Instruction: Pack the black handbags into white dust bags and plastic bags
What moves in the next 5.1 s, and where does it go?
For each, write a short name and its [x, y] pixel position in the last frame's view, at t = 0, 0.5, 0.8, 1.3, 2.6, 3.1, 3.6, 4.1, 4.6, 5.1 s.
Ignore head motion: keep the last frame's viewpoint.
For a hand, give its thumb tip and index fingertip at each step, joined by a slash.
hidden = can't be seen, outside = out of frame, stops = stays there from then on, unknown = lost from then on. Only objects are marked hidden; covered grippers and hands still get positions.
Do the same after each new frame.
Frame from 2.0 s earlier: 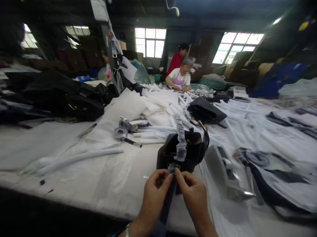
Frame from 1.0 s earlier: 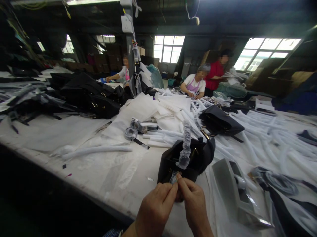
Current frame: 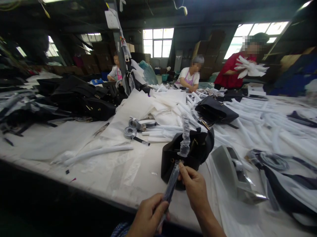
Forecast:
black handbag: [186, 154] [185, 152] [185, 154] [185, 155] [183, 152] [183, 152] [182, 153] [179, 151] [175, 150] [179, 155]
clear plastic strap sleeve: [170, 189] [170, 189] [176, 171] [177, 172] [175, 174] [175, 179] [176, 184] [172, 183] [154, 209] [171, 177]
left hand: [168, 201]/[170, 212] [179, 171]/[177, 173] [179, 174]/[173, 173] [179, 177]/[172, 174] [175, 177]/[172, 176] [176, 180]/[177, 184] [179, 183]/[176, 190] [177, 181]/[173, 184] [175, 178]/[172, 183] [174, 178]/[173, 182]
right hand: [180, 164]/[181, 180] [179, 163]/[180, 179] [210, 168]/[206, 174] [258, 180]/[252, 180] [175, 170]/[179, 183] [177, 177]/[175, 181] [176, 178]/[173, 180] [178, 174]/[170, 170] [172, 173]/[169, 180] [197, 180]/[192, 179]

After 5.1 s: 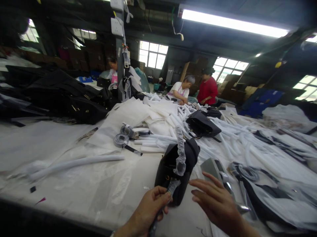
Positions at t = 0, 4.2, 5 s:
black handbag: [177, 168] [181, 169] [185, 169]
left hand: [173, 193]/[170, 198] [101, 193]/[108, 179] [151, 173]/[152, 173]
right hand: [196, 194]/[191, 194] [161, 182]/[156, 193] [160, 181]/[151, 186]

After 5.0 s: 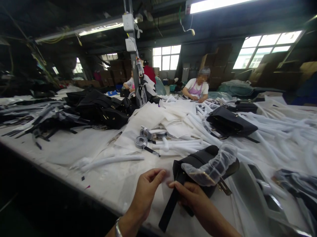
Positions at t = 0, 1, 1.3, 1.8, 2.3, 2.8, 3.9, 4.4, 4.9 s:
black handbag: [204, 172] [200, 169] [199, 169] [200, 170] [200, 171] [210, 171] [199, 170] stops
clear plastic strap sleeve: [166, 184] [141, 219] [139, 220] [138, 222] [144, 212] [174, 193] [174, 183] stops
left hand: [165, 173]/[168, 174] [148, 210]/[146, 209] [147, 207]/[146, 207] [146, 208]/[144, 207] [159, 189]/[160, 194] [185, 174]/[183, 180] [177, 175]/[176, 178] [179, 169]/[180, 174] [175, 176]/[176, 176]
right hand: [175, 183]/[168, 187] [173, 172]/[168, 174] [173, 173]/[168, 176] [173, 173]/[168, 176] [171, 174]/[166, 176] [184, 184]/[176, 180] [180, 171]/[184, 191] [181, 172]/[183, 192] [180, 172]/[181, 189]

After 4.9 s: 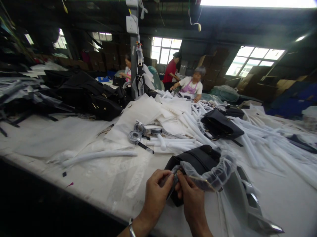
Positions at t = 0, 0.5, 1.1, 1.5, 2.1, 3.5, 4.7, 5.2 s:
clear plastic strap sleeve: [172, 184] [175, 177] [170, 192] [170, 193] [171, 181] [174, 185] [173, 184] [176, 187]
left hand: [173, 176]/[173, 176] [174, 186]/[180, 182] [159, 208]/[166, 198] [180, 182]/[179, 194] [181, 184]/[175, 186] [180, 186]/[176, 190] [176, 186]/[173, 199] [180, 189]/[176, 203]
right hand: [178, 172]/[177, 189] [182, 172]/[181, 188] [180, 174]/[183, 197] [179, 173]/[183, 194] [209, 188]/[203, 199] [201, 204]/[197, 214] [178, 188]/[176, 187] [178, 187]/[172, 185]

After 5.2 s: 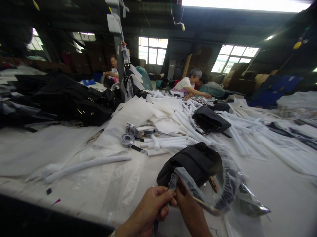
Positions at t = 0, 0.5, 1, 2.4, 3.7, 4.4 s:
black handbag: [191, 171] [190, 171] [188, 169] [184, 172] [175, 194] [171, 197]
clear plastic strap sleeve: [171, 186] [171, 187] [166, 189] hidden [126, 181] [126, 181]
left hand: [175, 188]/[173, 203] [173, 188]/[174, 201] [172, 187]/[173, 198] [175, 165]/[172, 156] outside/[170, 195] [151, 209]/[167, 210]
right hand: [174, 186]/[168, 184] [179, 184]/[164, 181] [182, 197]/[169, 183] [206, 162]/[208, 152] [192, 225]/[189, 193] [192, 217]/[175, 203]

